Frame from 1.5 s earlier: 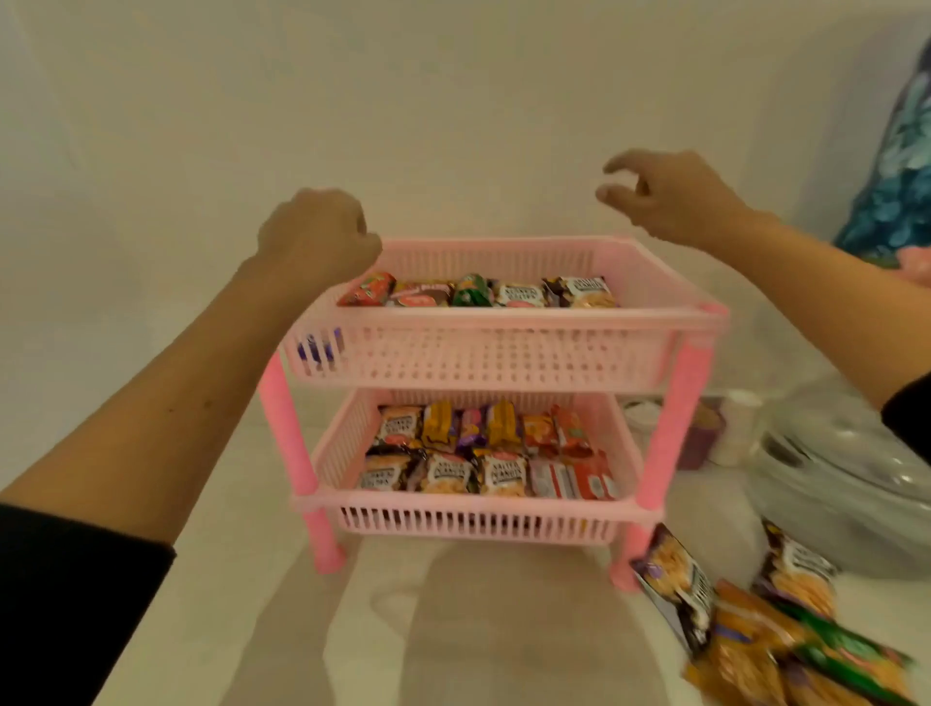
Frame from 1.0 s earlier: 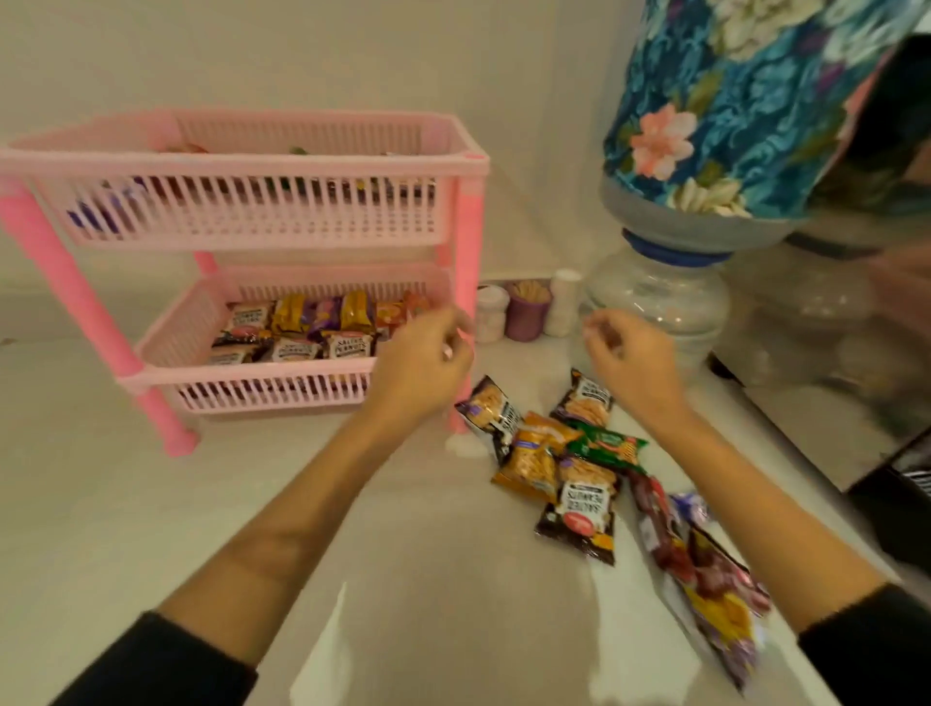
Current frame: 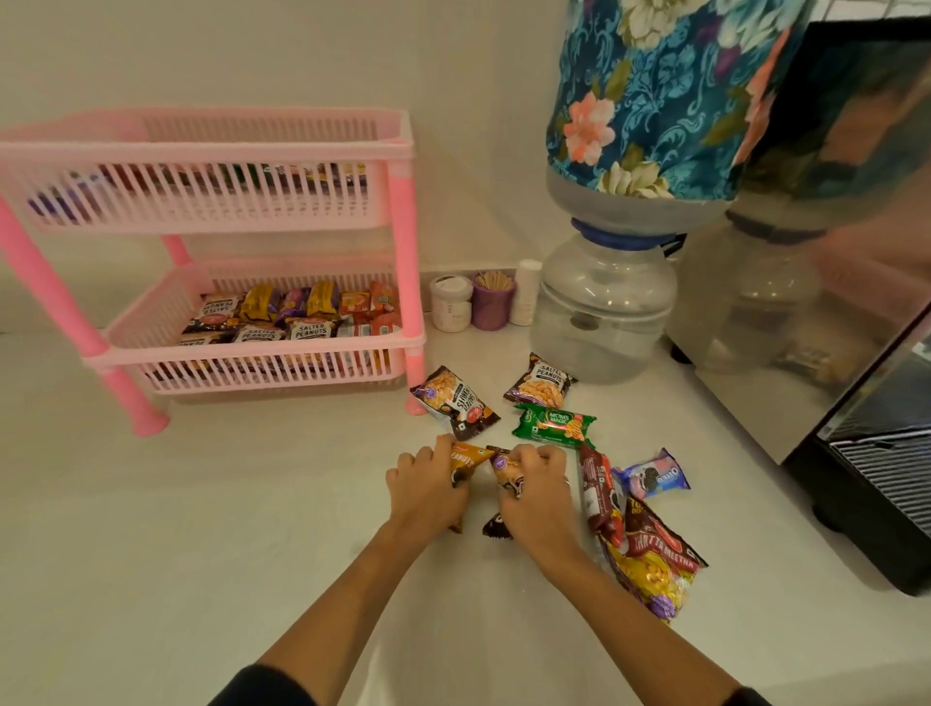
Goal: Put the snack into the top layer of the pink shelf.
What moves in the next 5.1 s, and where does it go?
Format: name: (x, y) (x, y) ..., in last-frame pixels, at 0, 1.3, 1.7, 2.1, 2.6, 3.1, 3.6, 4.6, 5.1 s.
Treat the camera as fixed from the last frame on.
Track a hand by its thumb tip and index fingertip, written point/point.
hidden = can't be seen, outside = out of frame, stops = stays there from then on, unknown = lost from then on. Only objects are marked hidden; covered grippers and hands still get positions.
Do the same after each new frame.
salted peanuts packet: (506, 483) (216, 164) (201, 193) stops
red and brown biscuit pack: (599, 492) (599, 492) (599, 492) (599, 492) (599, 492) (599, 492) (591, 475) (356, 258) (246, 122)
maroon and yellow snack bag: (655, 560) (655, 560) (655, 560) (655, 560) (655, 560) (655, 560) (633, 565) (454, 276) (303, 40)
left hand: (463, 470)/(450, 432) (185, 164)/(169, 161) unknown
right hand: (504, 484)/(509, 449) (177, 148)/(203, 143) (193, 155)/(197, 159) unknown

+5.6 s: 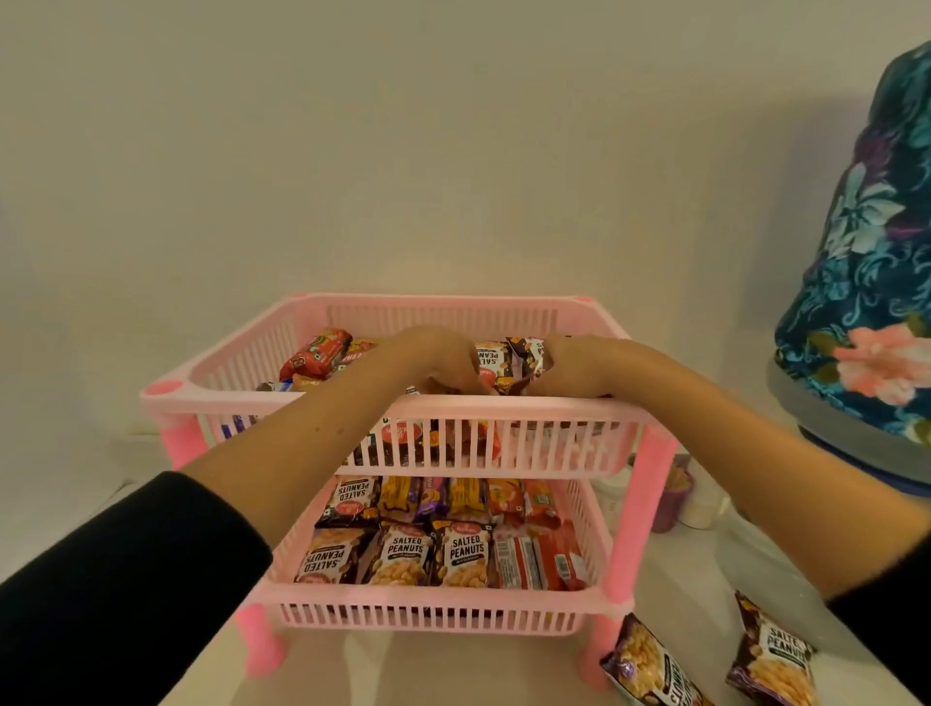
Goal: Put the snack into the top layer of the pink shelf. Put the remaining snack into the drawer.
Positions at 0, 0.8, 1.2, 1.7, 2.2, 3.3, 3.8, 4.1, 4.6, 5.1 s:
maroon and yellow snack bag: (535, 408) (561, 431) (559, 431) (559, 431) (559, 431) hidden hidden hidden hidden hidden
left hand: (493, 392)/(474, 377) (481, 393)/(496, 371) (447, 318)/(442, 313) (415, 445)/(400, 386) (491, 616)/(456, 532) outside outside unknown
right hand: (521, 387)/(536, 384) (544, 413)/(532, 398) (539, 340)/(549, 327) (599, 456)/(622, 388) (715, 635)/(732, 549) outside outside unknown

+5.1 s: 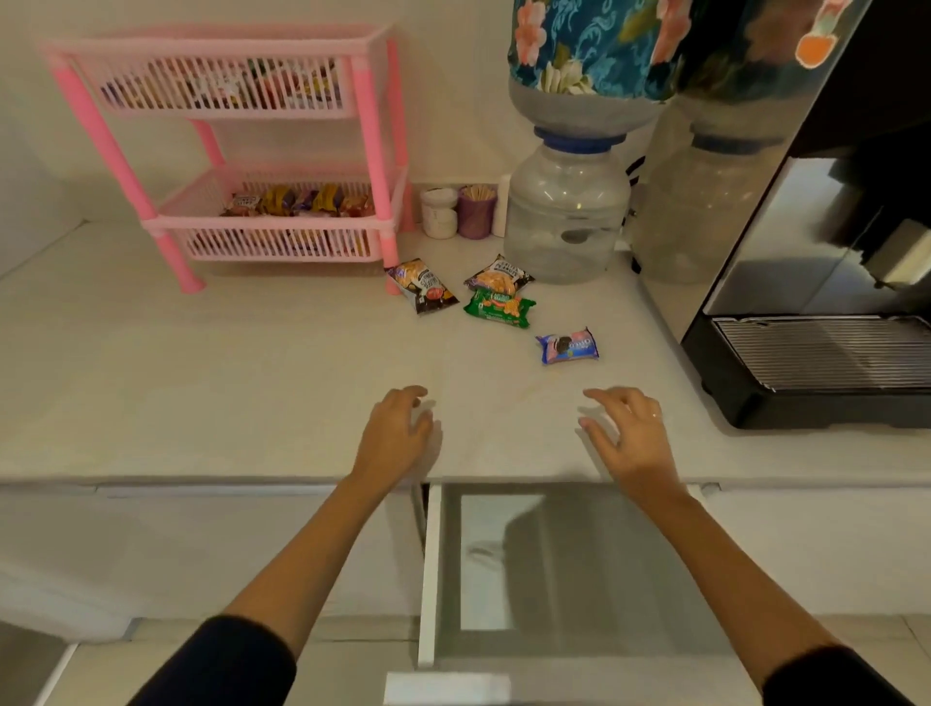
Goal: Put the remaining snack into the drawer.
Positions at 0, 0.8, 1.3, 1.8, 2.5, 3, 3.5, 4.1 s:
salted peanuts packet: (420, 285) (437, 305) (415, 350) (518, 554) (490, 606) (485, 624) (484, 605) (484, 605)
blue and pink Oreo pack: (567, 346) (556, 357) (559, 405) (590, 553) (542, 622) (536, 635) (541, 617) (541, 617)
left hand: (424, 414)/(424, 393) (431, 333)/(433, 337) (374, 357)/(369, 369) (505, 501)/(501, 500) (502, 585)/(492, 566) (497, 583)/(494, 584) (499, 558)/(508, 545) (462, 368)/(463, 346)
right hand: (586, 421)/(588, 396) (559, 375)/(555, 347) (551, 425)/(559, 393) (574, 559)/(588, 538) (531, 617)/(537, 602) (531, 623)/(534, 605) (531, 587)/(525, 551) (529, 327)/(529, 316)

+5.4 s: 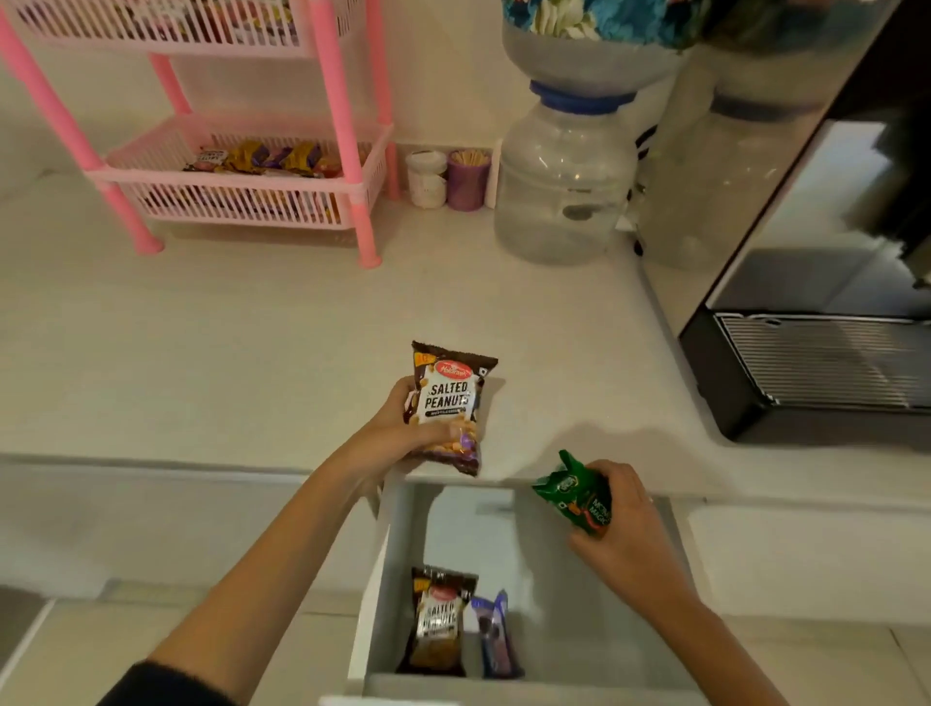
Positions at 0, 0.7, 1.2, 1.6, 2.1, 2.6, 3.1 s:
salted peanuts packet: (448, 406) (536, 586) (556, 614) (543, 622) (543, 622) (543, 622) hidden
green biscuit pack: (576, 493) (613, 604) (602, 623) (594, 630) (594, 630) (594, 630) hidden
white drawer: (545, 696) (545, 696) (545, 696) (545, 696) outside (545, 662) (541, 520)
left hand: (462, 430)/(442, 384) (539, 584)/(509, 553) (536, 616)/(530, 577) (520, 594)/(516, 555) outside/(528, 697) (519, 671)/(494, 608) (457, 521)/(441, 445)
right hand: (572, 532)/(579, 472) (588, 611)/(591, 550) (576, 638)/(586, 583) (586, 614)/(586, 564) outside (549, 664)/(576, 578) (545, 515)/(571, 462)

